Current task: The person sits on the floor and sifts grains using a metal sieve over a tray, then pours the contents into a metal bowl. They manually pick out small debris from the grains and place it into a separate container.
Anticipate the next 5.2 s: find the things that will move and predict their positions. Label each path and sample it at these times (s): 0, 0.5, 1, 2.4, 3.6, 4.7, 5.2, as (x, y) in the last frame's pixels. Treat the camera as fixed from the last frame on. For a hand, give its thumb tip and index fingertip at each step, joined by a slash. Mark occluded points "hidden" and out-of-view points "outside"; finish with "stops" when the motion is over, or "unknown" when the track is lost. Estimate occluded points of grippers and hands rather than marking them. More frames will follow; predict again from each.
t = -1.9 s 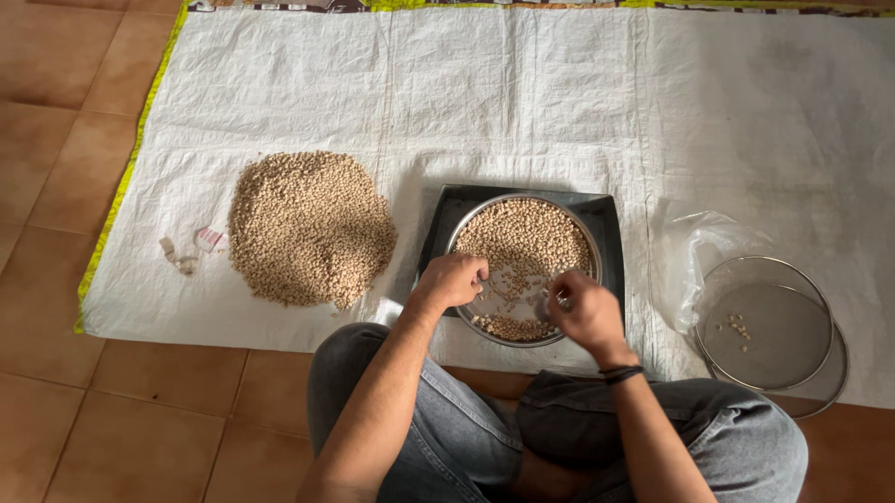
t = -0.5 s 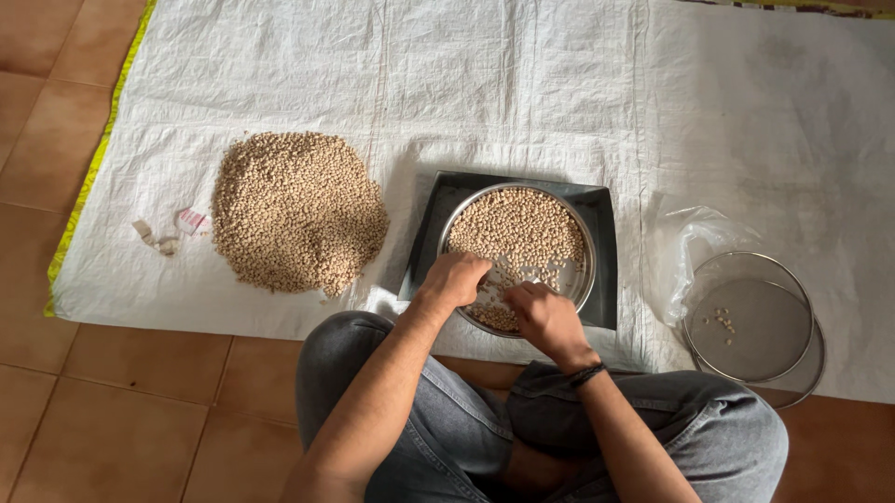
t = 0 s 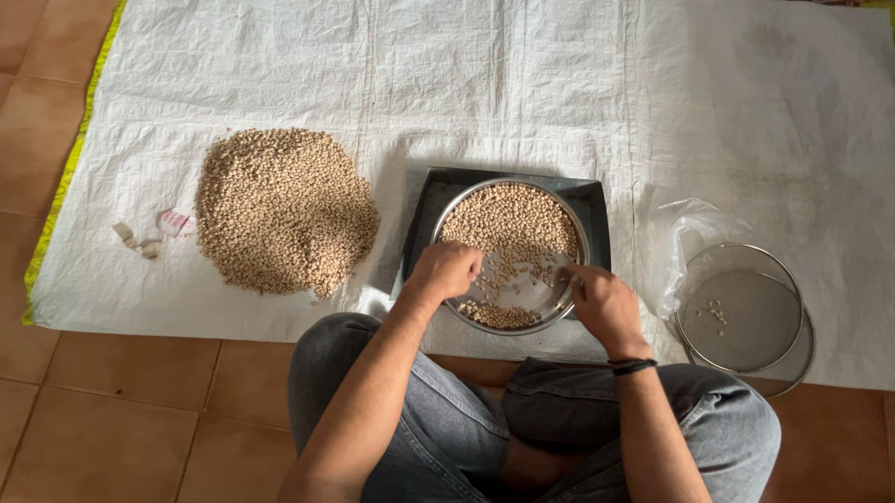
left hand: (472, 275)/(474, 276) (469, 283)/(471, 285) (472, 281)/(474, 282) (478, 279)/(482, 272) (488, 274)/(494, 262) (501, 250)/(491, 255) (482, 265)/(486, 263)
right hand: (574, 280)/(567, 270) (570, 284)/(559, 285) (545, 300)/(540, 304) (537, 280)/(531, 269) (565, 277)/(559, 271) (552, 289)/(544, 281) (543, 278)/(535, 264)

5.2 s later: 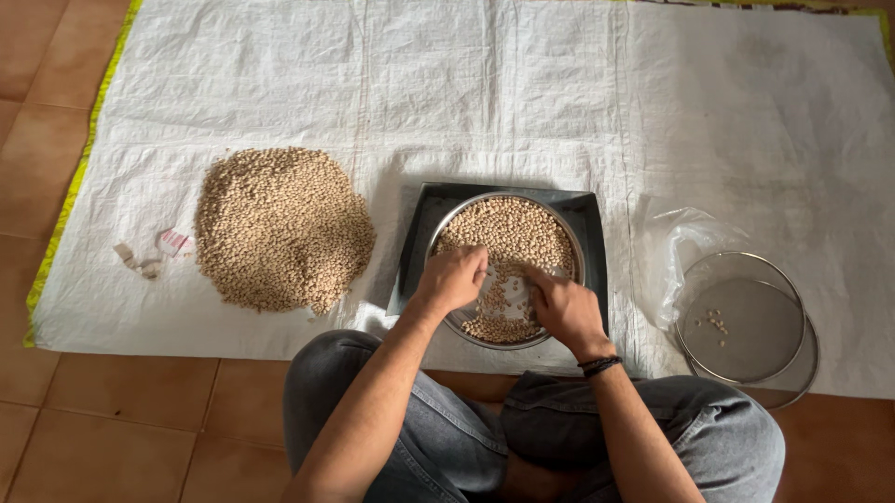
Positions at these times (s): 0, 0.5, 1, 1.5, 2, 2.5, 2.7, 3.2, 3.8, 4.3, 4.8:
small batch of beige grains: (499, 286) (501, 283) (498, 285) (505, 288) (505, 288) (497, 287) (497, 287) (497, 287) (494, 294) (499, 299) (498, 307)
left hand: (475, 272)/(478, 270) (476, 279)/(490, 253) (481, 282)/(490, 257) (484, 280)/(497, 261) (486, 287)/(495, 270) (456, 236)/(455, 244) (478, 282)/(477, 299) (514, 340)/(517, 338) (457, 307)/(464, 292) (493, 283)/(494, 293) (442, 269)/(456, 287)
right hand: (535, 284)/(526, 270) (554, 286)/(545, 277) (513, 281)/(502, 267) (529, 285)/(522, 271) (550, 281)/(539, 270) (577, 268)/(570, 257) (553, 296)/(548, 276) (566, 321)/(558, 308) (541, 317)/(538, 298) (541, 316)/(529, 301) (521, 327)/(518, 305)

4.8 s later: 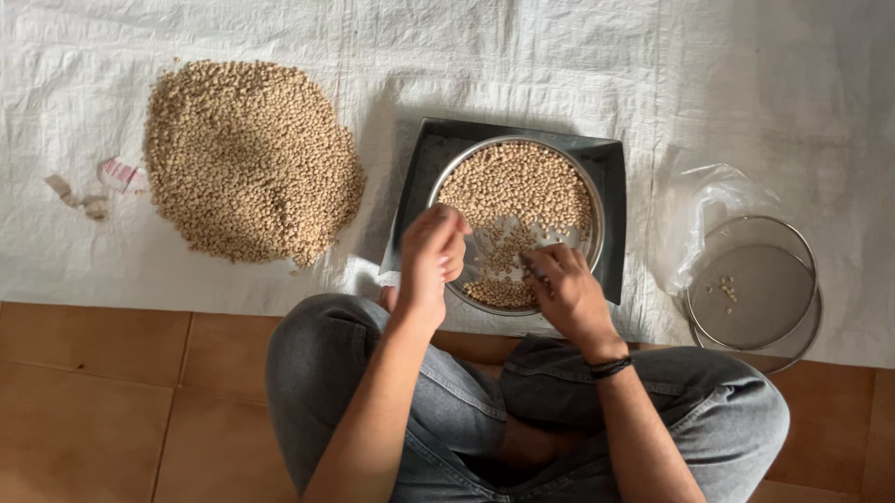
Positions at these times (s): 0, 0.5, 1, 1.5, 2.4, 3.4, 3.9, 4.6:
left hand: (449, 211)/(465, 234) (483, 220)/(491, 236) (491, 224)/(498, 237) (497, 227)/(505, 242) (497, 229)/(506, 244) (402, 218)/(422, 236) (432, 210)/(445, 223) (442, 203)/(449, 211)
right hand: (527, 275)/(526, 251) (516, 292)/(510, 269) (537, 274)/(526, 266) (528, 279)/(525, 273) (524, 287)/(522, 273) (519, 282)/(504, 270) (499, 285)/(480, 262) (525, 264)/(513, 249)

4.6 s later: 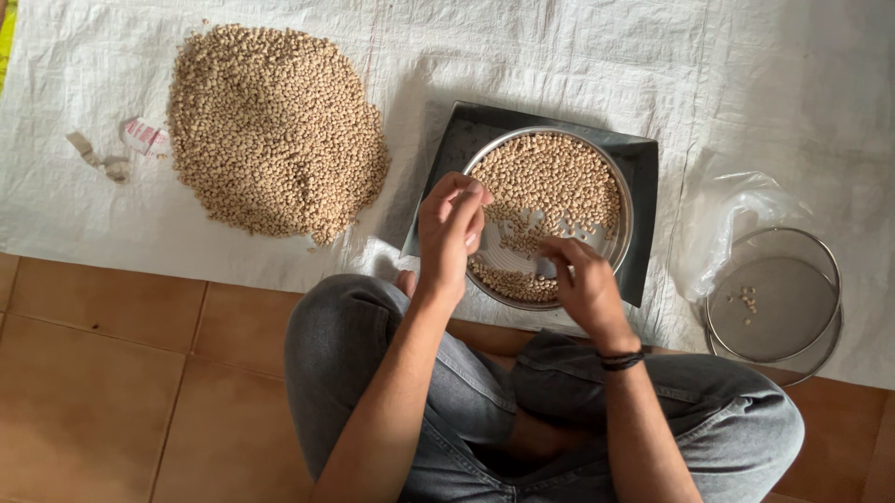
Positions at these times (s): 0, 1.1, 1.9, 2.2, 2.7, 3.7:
small batch of beige grains: (522, 242) (538, 228) (537, 221) stops
left hand: (477, 188)/(484, 197) (489, 245)/(482, 241) (528, 191)/(532, 206) (539, 214)/(529, 219) (525, 202)/(518, 223) (532, 208)/(525, 221)
right hand: (551, 257)/(540, 241) (570, 258)/(559, 245) (566, 249)/(558, 244) (567, 251)/(561, 239) (535, 264)/(537, 259) (520, 267)/(524, 258)

